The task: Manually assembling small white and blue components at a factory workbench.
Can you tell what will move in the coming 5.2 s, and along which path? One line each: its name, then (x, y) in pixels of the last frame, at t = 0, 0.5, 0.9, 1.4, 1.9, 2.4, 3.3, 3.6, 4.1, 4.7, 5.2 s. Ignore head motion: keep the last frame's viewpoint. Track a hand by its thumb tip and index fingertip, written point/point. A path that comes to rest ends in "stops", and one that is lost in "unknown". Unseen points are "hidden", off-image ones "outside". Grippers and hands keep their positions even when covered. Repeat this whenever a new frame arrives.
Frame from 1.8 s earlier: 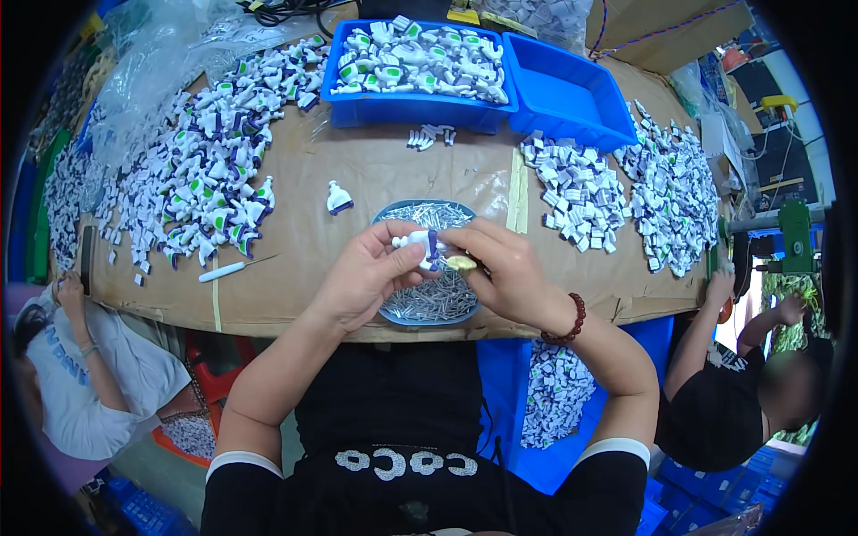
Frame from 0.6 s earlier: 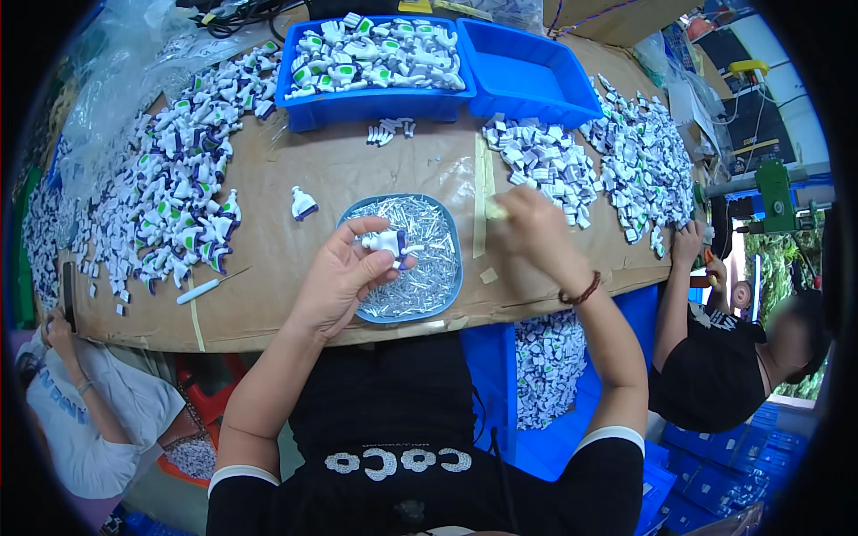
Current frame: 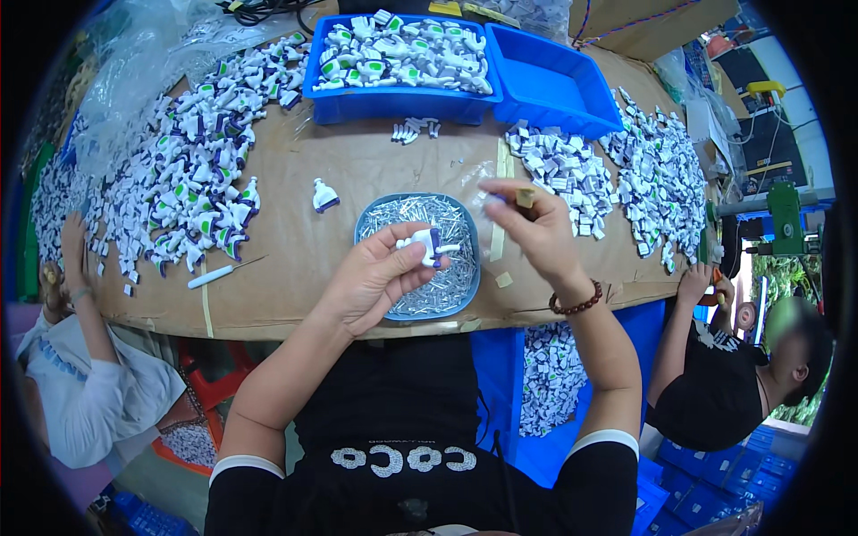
small tool with yellow taped handle: (524, 201) (500, 222) (489, 247) (467, 249) (445, 282) (439, 272) (461, 254) (439, 262) (457, 242) (474, 236) (465, 212)
white and purple bottle-shaped piece: (422, 244) (426, 245) (427, 251) (422, 263) (424, 261) (425, 256) hidden hidden hidden hidden hidden
white and purple bottle-shaped piece: (323, 196) (323, 196) (323, 196) (323, 196) (323, 196) (323, 196) (323, 196) (321, 198) (343, 216) (408, 239) (401, 228)
small ribbed white and purple cap: (491, 201) (455, 233) (452, 249) (442, 252) hidden hidden hidden hidden hidden hidden hidden
left hand: (417, 247)/(425, 232) (417, 247)/(427, 235) (426, 256)/(429, 241) (433, 266)/(437, 257) (414, 240)/(435, 271) (421, 240)/(434, 264) (289, 78)/(292, 71) (329, 214)/(342, 179) (345, 206)/(353, 202) (411, 246)/(418, 228) (408, 233)/(414, 216)
right hand: (489, 206)/(487, 192) (461, 238)/(460, 224) (461, 259)/(461, 249) (457, 255)/(453, 242) (443, 293)/(430, 237) (438, 276)/(422, 233) (470, 262)/(464, 249) (455, 263)/(448, 255) (454, 249)/(451, 241) (447, 248)/(446, 238) (431, 232)/(432, 222)

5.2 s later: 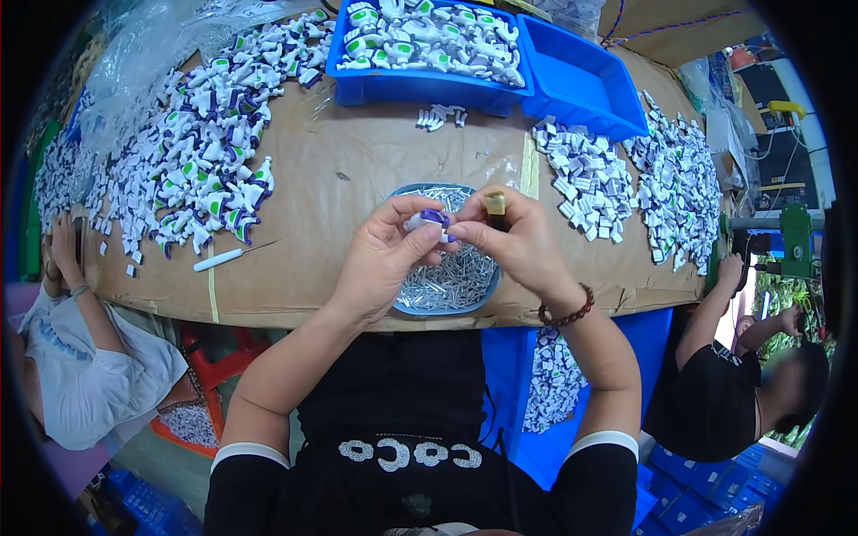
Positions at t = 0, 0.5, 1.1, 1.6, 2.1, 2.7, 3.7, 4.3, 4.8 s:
small tool with yellow taped handle: (495, 210) (456, 131) (493, 187) (495, 220) (484, 237) (474, 263) (545, 199) (530, 211) (521, 224)
white and purple bottle-shaped piece: (429, 224) (398, 199) (425, 206) (440, 223) (447, 229) (459, 242) (454, 231) stops
small ribbed white and purple cap: hidden hidden hidden hidden hidden hidden (509, 194) (484, 209) (473, 228)
tiny white plastic lever: hidden hidden (461, 184) (458, 215) (462, 228) hidden (481, 232) (469, 233) hidden
left hand: (434, 229)/(441, 210) (400, 208)/(411, 191) (419, 209)/(427, 195) (430, 222)/(439, 211) (442, 238)/(451, 213) (454, 254)/(459, 240) (447, 226)/(459, 213) (440, 224)/(453, 214) (455, 241)/(457, 221)
right hand: (458, 229)/(460, 218) (473, 133)/(463, 121) (471, 195)/(460, 180) (479, 231)/(467, 214) (485, 245)/(469, 222) (484, 259)/(475, 241) (508, 204)/(510, 178) (489, 221)/(487, 209) (485, 235)/(485, 225)

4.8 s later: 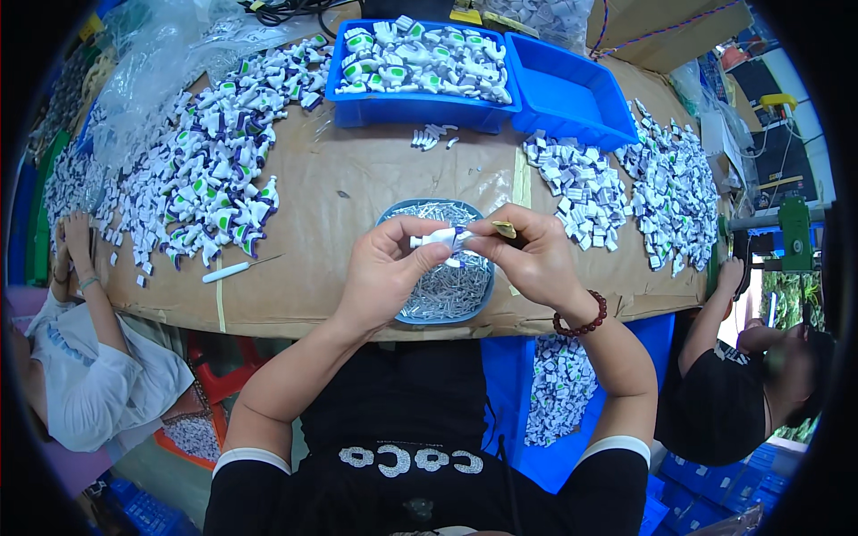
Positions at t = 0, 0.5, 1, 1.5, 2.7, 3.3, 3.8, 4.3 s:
small tool with yellow taped handle: (507, 232) (493, 231) (463, 278) (454, 283) (507, 236) (466, 266) (450, 272) (452, 266)
white and purple bottle-shaped piece: (438, 241) (434, 245) (436, 258) (444, 275) hidden hidden hidden hidden
left hand: (445, 249)/(447, 231) (445, 255)/(448, 238) (433, 223)/(451, 260) (448, 260)/(447, 277) (330, 72)/(345, 62) (339, 68)/(341, 62) (311, 112)/(315, 105) (341, 171)/(338, 168)
right hand: (473, 243)/(474, 234) (467, 241)/(466, 230) (446, 299)/(441, 218) (437, 303)/(423, 231) (495, 255)/(485, 229) (470, 280)/(462, 259) (468, 273)/(461, 264) (464, 266)/(456, 258)

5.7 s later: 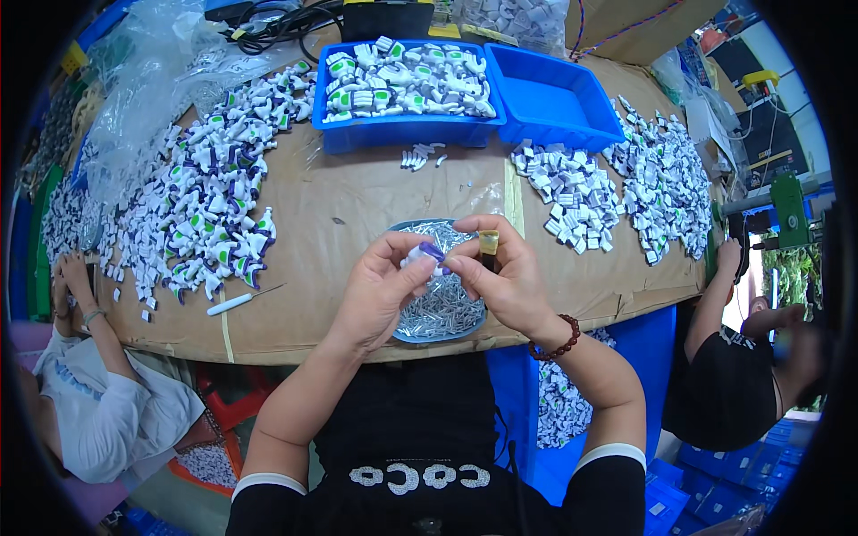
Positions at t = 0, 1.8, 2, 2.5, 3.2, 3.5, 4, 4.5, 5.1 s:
small tool with yellow taped handle: (488, 248) (484, 255) (487, 255) (486, 260) (487, 302) (477, 317) (477, 293) (474, 318) (475, 317)
white and purple bottle-shaped piece: (426, 257) (430, 266) (431, 267) (433, 270) (437, 283) (436, 285) (443, 281) (445, 293) (446, 288)
tiny white plastic lever: hidden (451, 256) (453, 258) (452, 264) (455, 284) hidden hidden hidden hidden
right hand: (456, 263)/(457, 230) (468, 260)/(459, 252) (467, 264)/(457, 256) (466, 269)/(456, 264) (483, 299)/(462, 283) (479, 301)/(462, 285) (482, 295)/(466, 282) (485, 311)/(473, 297) (488, 307)/(472, 294)

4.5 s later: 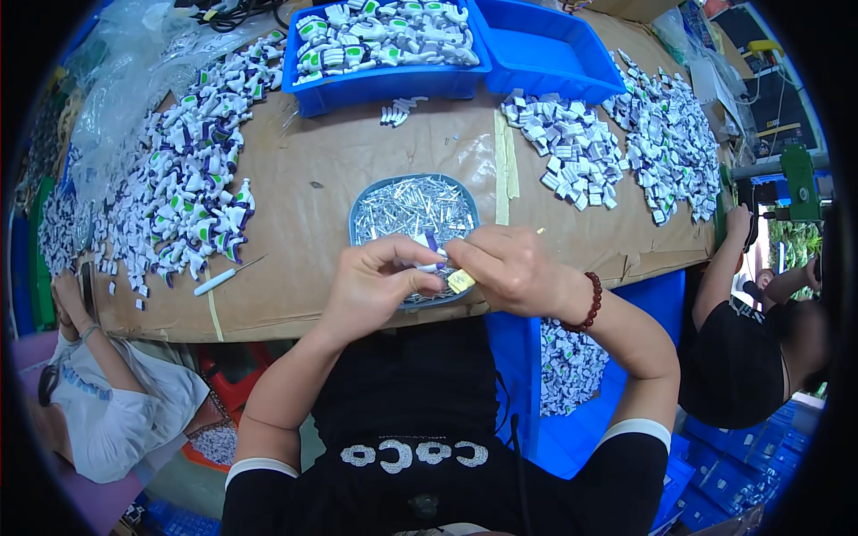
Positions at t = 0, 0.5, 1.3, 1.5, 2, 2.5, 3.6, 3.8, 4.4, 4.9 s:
small tool with yellow taped handle: (460, 281) (461, 280) (543, 184) (546, 174) (502, 212) (503, 228) (476, 243) (476, 230) (432, 273) (465, 200)
white and purple bottle-shaped piece: (428, 255) (428, 249) (422, 235) (431, 238) (424, 243) (424, 248) (426, 257) (412, 235) (425, 257) (415, 108)
small ribbed white and purple cap: hidden hidden hidden (527, 163) (455, 217) (450, 236) (446, 242) hidden hidden hidden
left hand: (433, 280)/(433, 264) (432, 270)/(435, 253) (421, 240)/(428, 218) (427, 241)/(437, 222) (419, 246)/(428, 227) (416, 246)/(425, 231) (435, 265)/(437, 250) (414, 229)/(431, 244) (413, 237)/(434, 276) (414, 97)/(410, 113)
right hand: (473, 273)/(458, 257) (477, 269)/(457, 254) (559, 190)/(558, 184) (536, 181)/(528, 162) (460, 229)/(458, 207) (464, 241)/(458, 228) (461, 242)/(450, 228) (466, 252)/(443, 204) (432, 289)/(407, 223) (449, 222)/(439, 169)

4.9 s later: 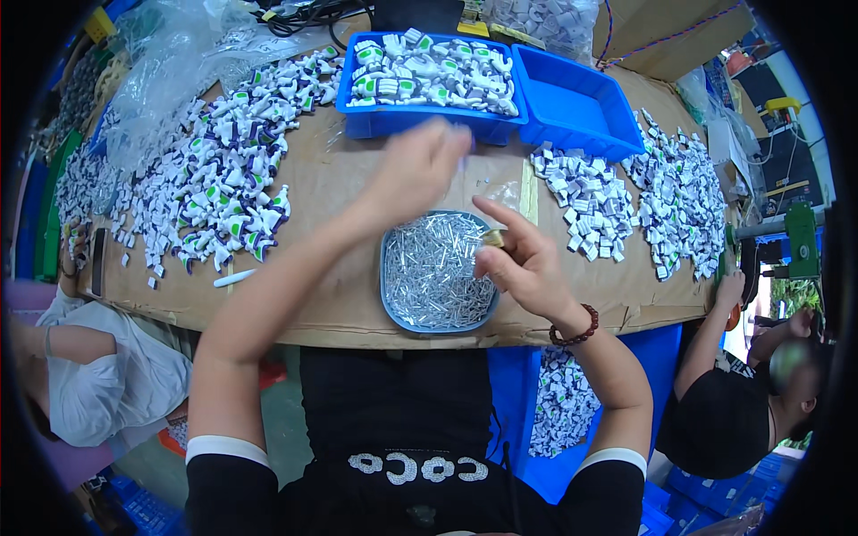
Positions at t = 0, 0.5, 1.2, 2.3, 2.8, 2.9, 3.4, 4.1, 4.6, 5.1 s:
small tool with yellow taped handle: (493, 240) (479, 268) (454, 281) (524, 246) (512, 251) (511, 249) (490, 247) (483, 182) (451, 144) (477, 198)
white and purple bottle-shaped piece: hidden hidden hidden (364, 207) (388, 227) (395, 235) (422, 242) (396, 218) (389, 216) (414, 219)
left hand: (462, 141)/(453, 154) (331, 85)/(331, 78) (273, 214)/(290, 204) (361, 198)/(371, 174) (385, 220)/(400, 202) (390, 225)/(402, 205) (418, 246)/(432, 235) (399, 223)/(407, 201) (388, 220)/(398, 203) (406, 223)/(419, 214)
right hand: (478, 259)/(474, 210) (480, 280)/(472, 258) (471, 283)/(465, 274) (486, 253)/(478, 244) (477, 261)/(473, 254) (476, 262)/(472, 257) (455, 258)/(454, 254) (463, 196)/(459, 183) (468, 153)/(468, 150) (453, 207)/(441, 197)

